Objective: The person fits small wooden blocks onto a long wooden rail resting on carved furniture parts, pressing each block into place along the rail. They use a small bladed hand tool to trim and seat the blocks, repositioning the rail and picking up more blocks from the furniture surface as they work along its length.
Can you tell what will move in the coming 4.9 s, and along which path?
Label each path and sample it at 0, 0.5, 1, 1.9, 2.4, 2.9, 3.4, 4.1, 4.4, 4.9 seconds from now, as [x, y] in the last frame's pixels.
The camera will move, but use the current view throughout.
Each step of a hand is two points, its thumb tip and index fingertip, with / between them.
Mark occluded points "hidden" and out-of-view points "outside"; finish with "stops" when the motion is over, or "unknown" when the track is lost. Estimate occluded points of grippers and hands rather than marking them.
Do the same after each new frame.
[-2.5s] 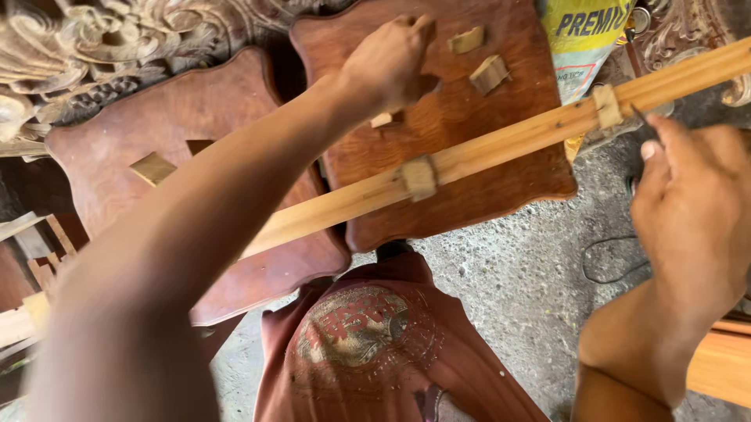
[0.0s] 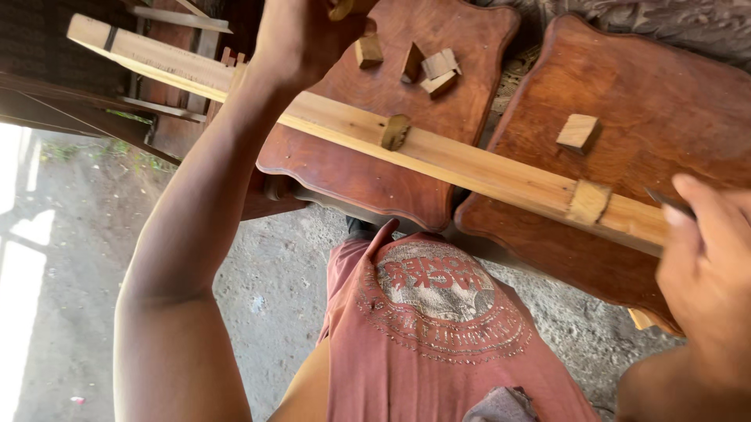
small dark metal blade: [669, 204] [440, 144] [220, 87] [149, 15] outside [138, 3] [504, 197] [485, 179] [482, 172] [477, 145]
small brown wooden wedge block: [344, 8] [144, 59] [122, 39] [112, 33] [129, 26] [99, 26] [303, 33] [341, 71] [355, 85] [355, 85]
small pale wooden block: [441, 83] [441, 83] [441, 83] [441, 83] [441, 83] [441, 83] [441, 83] [439, 108] [442, 99] [407, 108]
left hand: [370, 28]/[350, 15] [173, 80]/[152, 63] [150, 55]/[137, 51] [175, 50]/[129, 17] [183, 45]/outside [152, 41]/[127, 6] [311, 48]/[307, 29] [421, 121]/[462, 95] [423, 124]/[460, 98] [425, 72]/[443, 53]
right hand: [691, 228]/[689, 206] [400, 129]/[402, 105] [225, 97]/[215, 70] [160, 35]/[139, 4] [165, 26]/outside [150, 29]/outside [502, 216]/[502, 202] [498, 197]/[498, 174] [496, 192]/[496, 171] [485, 168]/[487, 149]

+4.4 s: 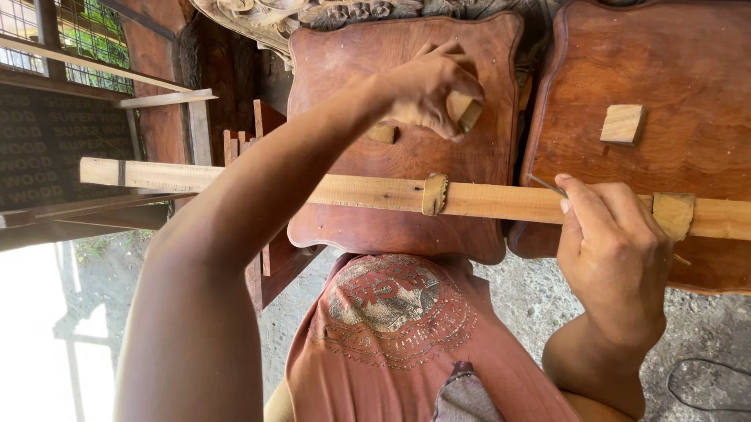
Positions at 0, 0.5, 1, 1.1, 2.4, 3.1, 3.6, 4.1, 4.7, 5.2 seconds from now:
small dark metal blade: [547, 185] [537, 163] [554, 220] [558, 225] [412, 172] [166, 144] [169, 131] [177, 125] [188, 116] [181, 114]
small pale wooden block: [465, 111] [429, 129] hidden hidden [135, 159] [136, 148] [144, 148] [153, 149] stops
left hand: [451, 141]/[481, 104] [439, 90]/[452, 67] [453, 135]/[467, 122] [437, 149]/[446, 130] [170, 172]/[148, 133] [207, 146]/[162, 111] [233, 123]/[199, 96] [234, 117]/[201, 93] [233, 121]/[207, 100] [239, 121]/[216, 99]
right hand: [567, 201]/[562, 181] [552, 183]/[550, 165] [563, 240]/[565, 222] [568, 246]/[570, 227] [431, 190]/[428, 181] [177, 162]/[154, 135] [196, 149]/[165, 124] [180, 128]/[175, 109] [202, 143]/[184, 112] [201, 146]/[176, 115]

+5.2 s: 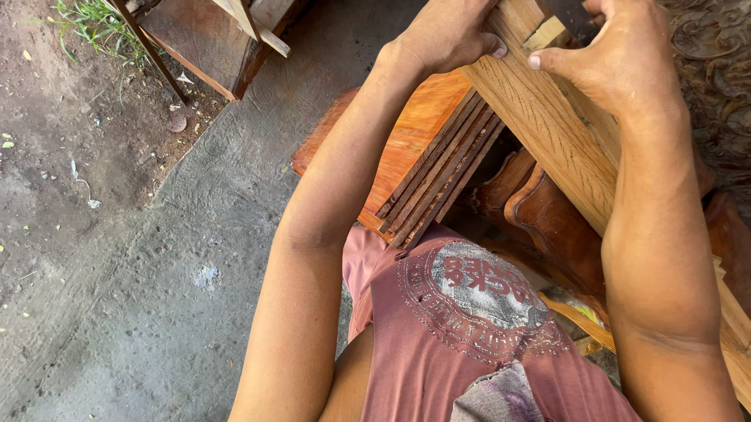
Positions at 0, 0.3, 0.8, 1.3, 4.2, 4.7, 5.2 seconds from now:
small dark metal blade: [582, 27] [582, 21] [583, 12] [596, 13] hidden hidden hidden
small pale wooden block: [546, 35] [546, 35] [538, 38] [558, 13] [539, 41] [554, 36] [560, 44]
right hand: [536, 64]/[567, 18] [533, 58]/[564, 15] [553, 31]/[563, 16] [552, 37]/[568, 5] [531, 67]/[560, 26] [545, 63]/[574, 14] [576, 40]/[588, 24]

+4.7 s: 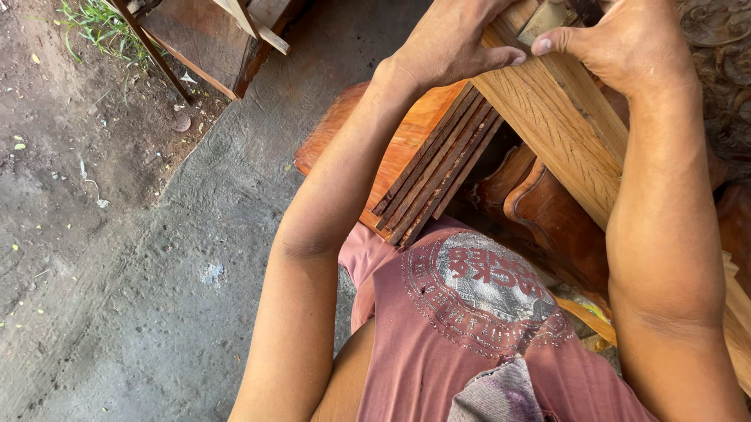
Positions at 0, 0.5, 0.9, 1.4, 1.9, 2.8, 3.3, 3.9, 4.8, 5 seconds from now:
small dark metal blade: hidden hidden hidden [587, 19] [600, 12] outside outside [727, 298] [700, 214] [632, 218]
small pale wooden block: [544, 21] [552, 30] [553, 18] [541, 23] [554, 15] outside [680, 164] [664, 196] stops
small thin wooden wedge block: hidden hidden hidden hidden hidden hidden [727, 212] [626, 196] [721, 184] [670, 165]
left hand: [516, 66]/outside [523, 67]/[527, 3] [529, 45]/[522, 29] [517, 51]/outside [529, 46]/outside [537, 24]/[533, 4] [661, 142]/[665, 141] [600, 178]/[609, 173] [679, 184]/[700, 166] [636, 174]/[642, 156]
right hand: [534, 49]/outside [566, 24]/[578, 8] [566, 35]/[584, 10] [543, 53]/[571, 8] [553, 45]/[575, 1] outside [749, 358]/outside [726, 312]/[732, 310] [723, 226]/[746, 222] [657, 205]/[677, 205]

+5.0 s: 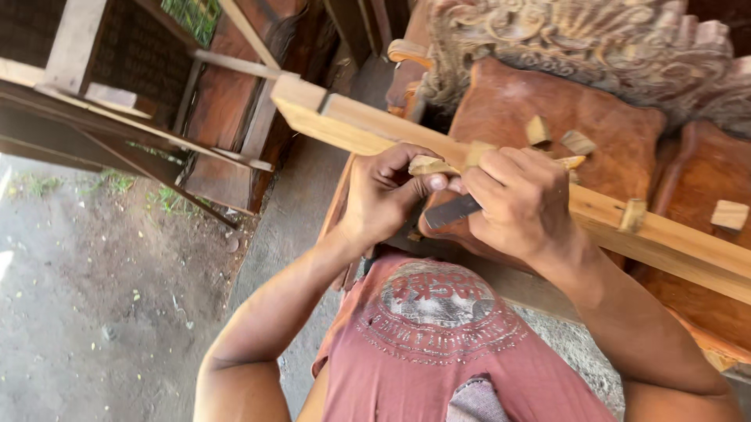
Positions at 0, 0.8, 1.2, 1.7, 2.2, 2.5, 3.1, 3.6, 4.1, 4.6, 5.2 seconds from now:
small dark metal blade: [452, 211] [376, 118] [348, 83] [387, 93] [365, 92] [376, 83] [382, 65] [346, 82] [363, 90] [376, 77] [345, 84]
small thin wooden wedge block: [429, 165] [317, 90] [330, 98] [355, 96] [343, 97] [365, 95] [353, 81] [324, 93] [359, 93] [368, 89] [337, 99]
left hand: [439, 176]/[441, 161] [323, 96]/[317, 91] [344, 109]/[332, 107] [356, 124]/[308, 77] [370, 118]/[322, 72] [377, 116]/[327, 69] [377, 116]/[329, 67] [373, 112]/[332, 67] [373, 113]/[331, 71] [374, 113]/[333, 73] [377, 116]/[339, 74]
right hand: [472, 193]/[475, 188] [358, 108]/[359, 79] [350, 94]/[343, 69] [371, 113]/[372, 82] [353, 117]/[338, 66] [369, 107]/[376, 84] [367, 93]/[380, 67] [343, 108]/[337, 73] [373, 112]/[366, 83] [374, 106]/[370, 76] [347, 118]/[336, 78]

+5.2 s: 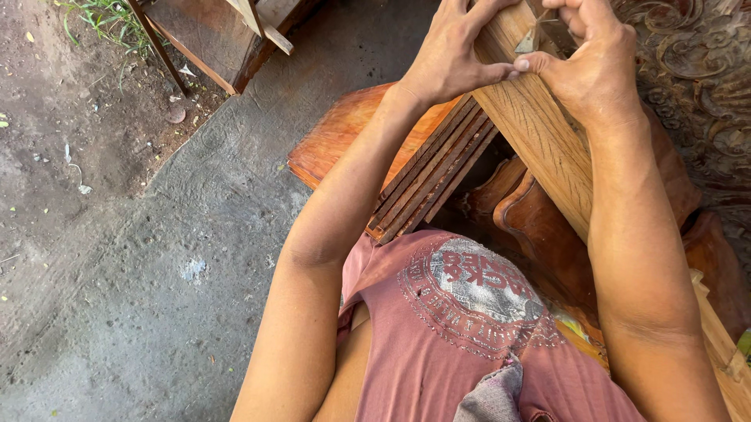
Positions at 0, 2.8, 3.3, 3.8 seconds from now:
small dark metal blade: [554, 23] [446, 313] [487, 251] hidden
small thin wooden wedge block: [534, 38] hidden hidden [541, 61]
long wooden rail: [563, 164] hidden hidden [603, 135]
right hand: [516, 64]/[551, 9] [434, 298]/[450, 287] [471, 241]/[491, 232] [527, 85]/[549, 65]

